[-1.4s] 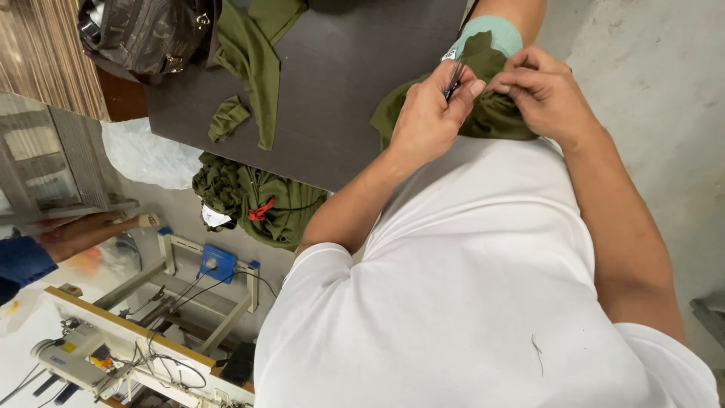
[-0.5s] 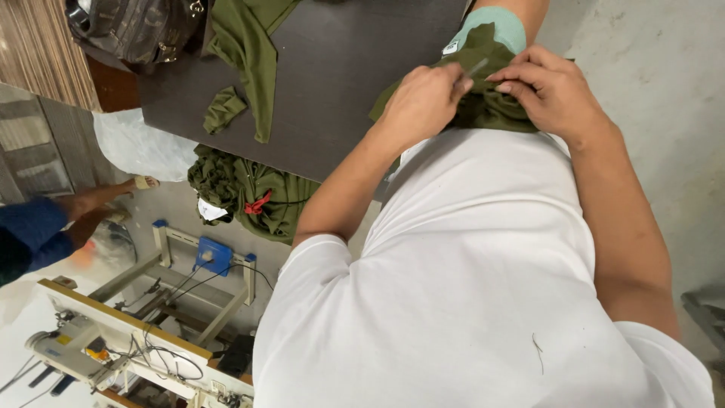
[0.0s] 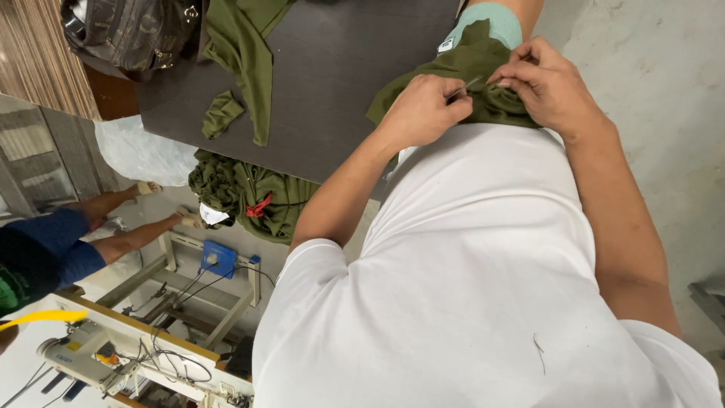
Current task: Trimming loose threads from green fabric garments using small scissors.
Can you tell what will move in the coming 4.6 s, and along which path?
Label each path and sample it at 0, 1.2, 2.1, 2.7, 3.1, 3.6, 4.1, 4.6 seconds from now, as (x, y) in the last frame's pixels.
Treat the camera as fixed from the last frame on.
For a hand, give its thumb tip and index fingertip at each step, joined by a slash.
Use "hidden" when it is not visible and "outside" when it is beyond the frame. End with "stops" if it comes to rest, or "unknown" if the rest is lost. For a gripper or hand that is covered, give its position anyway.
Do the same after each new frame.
small thread snips: (461, 91) (455, 86) (442, 94) (430, 77) (443, 78) (461, 60) (369, 97) (332, 135)
olive green garment: (471, 88) (470, 80) (470, 80) (468, 78) (474, 75) (417, 110) (392, 155) (366, 172)
left hand: (461, 104)/(442, 113) (471, 92)/(446, 101) (464, 109)/(442, 114) (464, 88)/(441, 98) (471, 91)/(446, 98) (497, 62)/(473, 65) (389, 83)/(378, 95) (341, 127)/(336, 137)
right hand: (508, 76)/(494, 77) (500, 100)/(483, 91) (504, 91)/(504, 82) (501, 104)/(500, 94) (509, 108)/(512, 94) (519, 69)/(513, 60) (437, 60)/(422, 47) (381, 67)/(387, 62)

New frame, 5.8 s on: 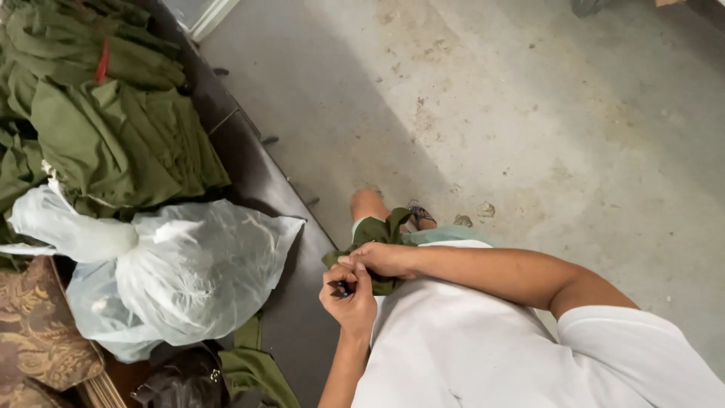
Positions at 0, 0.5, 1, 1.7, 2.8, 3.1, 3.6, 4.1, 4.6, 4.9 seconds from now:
small thread snips: (341, 288) (329, 268) (346, 276) (347, 286) (334, 290) (320, 293) (336, 290) (316, 321) (336, 274) (341, 268)
olive green garment: (376, 240) (369, 248) (363, 244) (355, 261) (357, 264) (351, 268) (347, 273) (366, 255) (348, 270) (349, 266)
left hand: (356, 265)/(352, 286) (349, 249)/(341, 267) (365, 257)/(357, 275) (365, 268)/(360, 283) (351, 275)/(347, 290) (332, 272)/(334, 291) (350, 272)/(347, 289) (328, 294)/(326, 312) (346, 270)/(340, 257) (344, 263)/(341, 262)
right hand: (347, 261)/(353, 272) (347, 244)/(350, 242) (363, 250)/(359, 250) (369, 262)/(359, 260) (362, 268)/(348, 256) (359, 297)/(343, 270) (373, 289)/(352, 296) (386, 237)/(373, 235) (379, 245)/(359, 246) (365, 240)/(361, 234)

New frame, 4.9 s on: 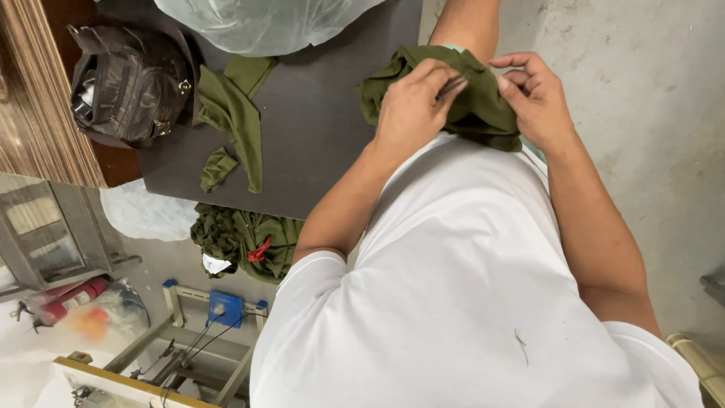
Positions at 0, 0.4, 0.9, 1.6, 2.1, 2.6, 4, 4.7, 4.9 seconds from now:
small thread snips: (450, 87) (435, 76) (455, 93) (461, 80) (418, 72) (410, 80) (432, 103) (439, 108) (421, 106)
olive green garment: (453, 93) (454, 95) (445, 88) (456, 88) (464, 89) (465, 84) (409, 135) (403, 138) (400, 140)
left hand: (461, 84)/(454, 81) (460, 71)/(445, 76) (471, 102)/(466, 97) (476, 93)/(461, 97) (440, 77)/(439, 83) (429, 69)/(429, 84) (446, 103)/(450, 102) (454, 111)/(460, 100) (438, 112)/(443, 108)
right hand: (499, 78)/(494, 66) (501, 85)/(494, 74) (483, 101)/(488, 84) (482, 118)/(489, 114) (481, 106)/(486, 110) (471, 104)/(478, 94) (495, 91)/(499, 79) (492, 103)/(494, 97) (480, 122)/(478, 115)

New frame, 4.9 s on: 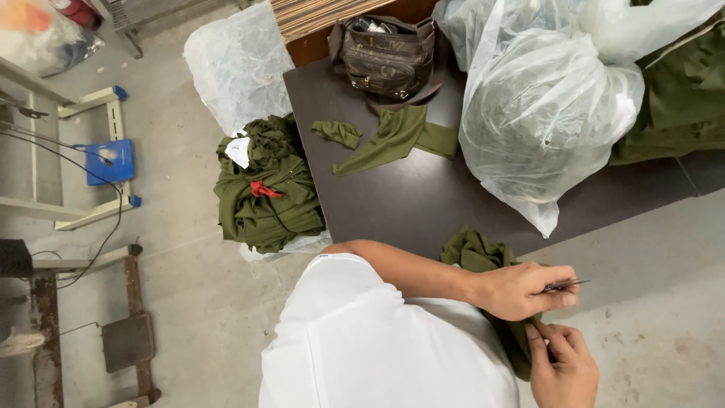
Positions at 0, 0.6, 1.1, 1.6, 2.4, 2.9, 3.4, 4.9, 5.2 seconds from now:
small thread snips: (561, 286) (557, 314) (537, 312) (575, 303) (550, 323) (544, 329) (593, 304) (526, 350) (502, 337)
olive green garment: (496, 279) (492, 271) (496, 267) (495, 260) (505, 258) (506, 261) (499, 260) (506, 282) (521, 302)
left hand: (572, 300)/(564, 301) (562, 325)/(557, 323) (538, 320)/(534, 317) (578, 314)/(571, 312) (530, 313)/(533, 310) (519, 319)/(529, 313) (568, 307)/(574, 299) (507, 337)/(505, 336) (490, 332)/(484, 319)
right hand: (534, 330)/(535, 326) (529, 329)/(540, 333) (516, 346)/(512, 342) (527, 328)/(539, 324) unknown

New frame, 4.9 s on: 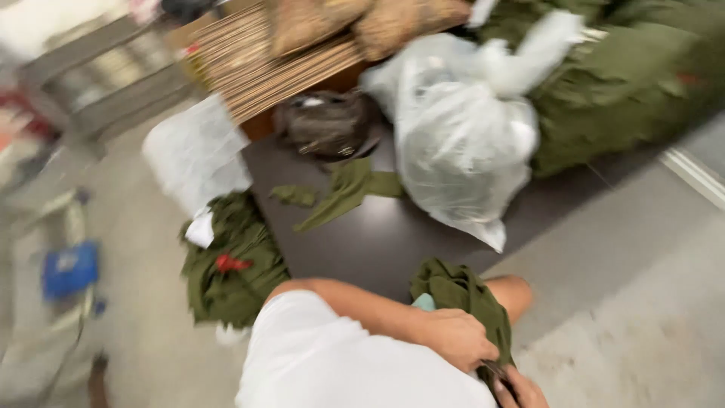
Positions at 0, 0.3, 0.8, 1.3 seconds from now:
small thread snips: (494, 369) (469, 361) (450, 336) (432, 273)
olive green garment: (467, 306) (479, 322) (488, 329) (482, 318)
left hand: (474, 360)/(473, 360) (457, 358)/(450, 347) (440, 329)/(448, 337) (428, 276)/(414, 267)
right hand: (493, 376)/(489, 373) (459, 371)/(448, 360) (471, 366)/(476, 385) (493, 348)/(490, 356)

